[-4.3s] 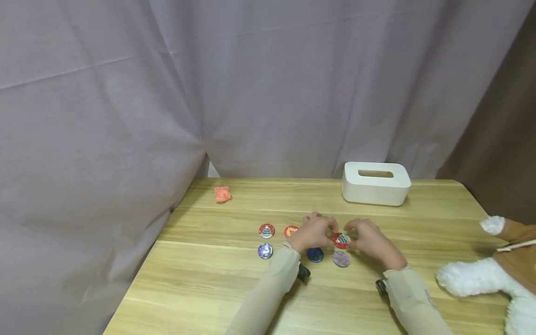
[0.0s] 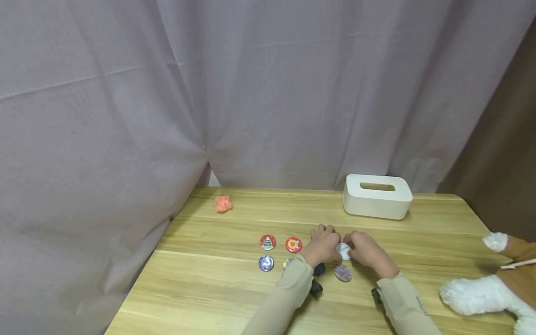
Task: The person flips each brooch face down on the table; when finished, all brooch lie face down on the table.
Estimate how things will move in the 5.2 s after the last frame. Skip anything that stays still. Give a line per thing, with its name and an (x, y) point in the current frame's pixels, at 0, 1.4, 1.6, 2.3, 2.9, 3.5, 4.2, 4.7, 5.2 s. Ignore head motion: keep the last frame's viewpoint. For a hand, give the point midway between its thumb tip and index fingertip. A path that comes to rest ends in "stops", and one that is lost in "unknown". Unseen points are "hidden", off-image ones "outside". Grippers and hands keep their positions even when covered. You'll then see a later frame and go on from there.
left hand: (346, 252) (331, 241) (326, 243) (320, 249) (321, 250) (321, 248) (321, 242) stops
right hand: (355, 250) (335, 241) (333, 242) (330, 251) (329, 251) (330, 250) (332, 243) stops

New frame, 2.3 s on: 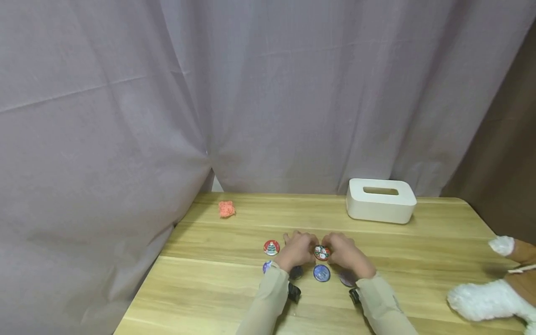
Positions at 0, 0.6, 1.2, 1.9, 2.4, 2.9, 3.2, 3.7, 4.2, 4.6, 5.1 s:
right hand: (335, 256) (333, 255) (335, 254) (336, 248) (335, 249) (335, 249) (335, 250) (334, 252) (335, 254) (335, 255) (331, 244)

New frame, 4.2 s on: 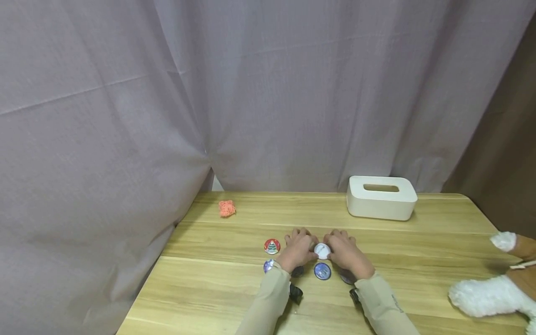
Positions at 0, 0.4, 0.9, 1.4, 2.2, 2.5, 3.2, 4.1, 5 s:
left hand: (327, 250) (326, 252) (322, 244) (310, 243) (300, 250) (301, 251) (301, 252) (302, 249) (300, 246)
right hand: (335, 252) (335, 253) (331, 242) (319, 239) (310, 248) (310, 252) (312, 252) (311, 250) (311, 246)

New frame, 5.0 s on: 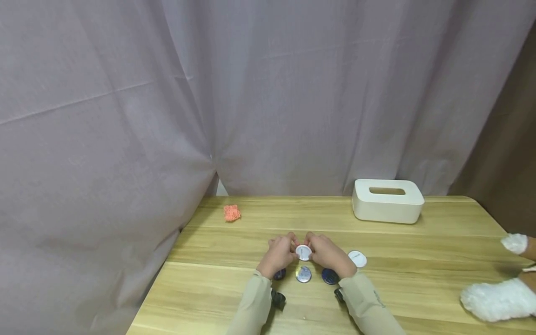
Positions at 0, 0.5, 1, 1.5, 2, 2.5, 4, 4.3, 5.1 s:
left hand: (307, 250) (308, 251) (308, 250) (308, 251) (308, 252) (306, 249) (282, 255) stops
right hand: (318, 250) (317, 249) (318, 251) (317, 250) (317, 252) (318, 250) (294, 256) stops

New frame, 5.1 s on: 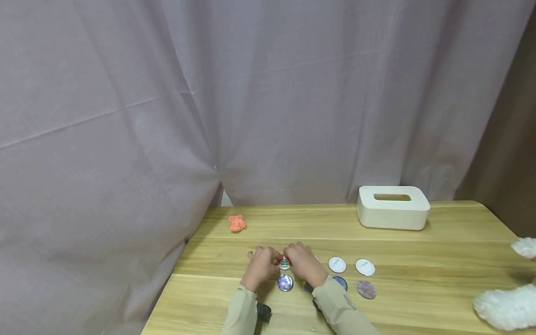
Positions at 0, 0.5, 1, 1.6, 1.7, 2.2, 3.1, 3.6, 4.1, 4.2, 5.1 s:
left hand: (288, 265) (289, 263) (289, 260) (287, 256) (288, 255) (286, 256) (289, 261) (289, 257) (288, 265) (287, 267) (289, 278)
right hand: (298, 261) (301, 262) (300, 259) (296, 258) (296, 257) (298, 256) (298, 260) (298, 259) (300, 263) (301, 265) (301, 280)

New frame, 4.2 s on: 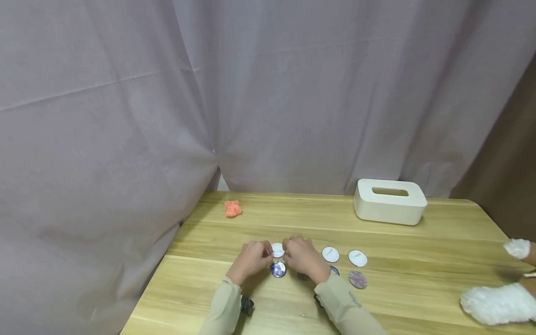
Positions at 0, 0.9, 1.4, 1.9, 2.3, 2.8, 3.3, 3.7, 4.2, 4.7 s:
left hand: (281, 256) (282, 266) (282, 271) (282, 268) (282, 265) (282, 264) (280, 265) (281, 267) (280, 267) (290, 263)
right hand: (294, 254) (294, 269) (294, 270) (294, 271) (291, 264) (288, 264) (288, 265) (289, 267) (289, 268) (300, 262)

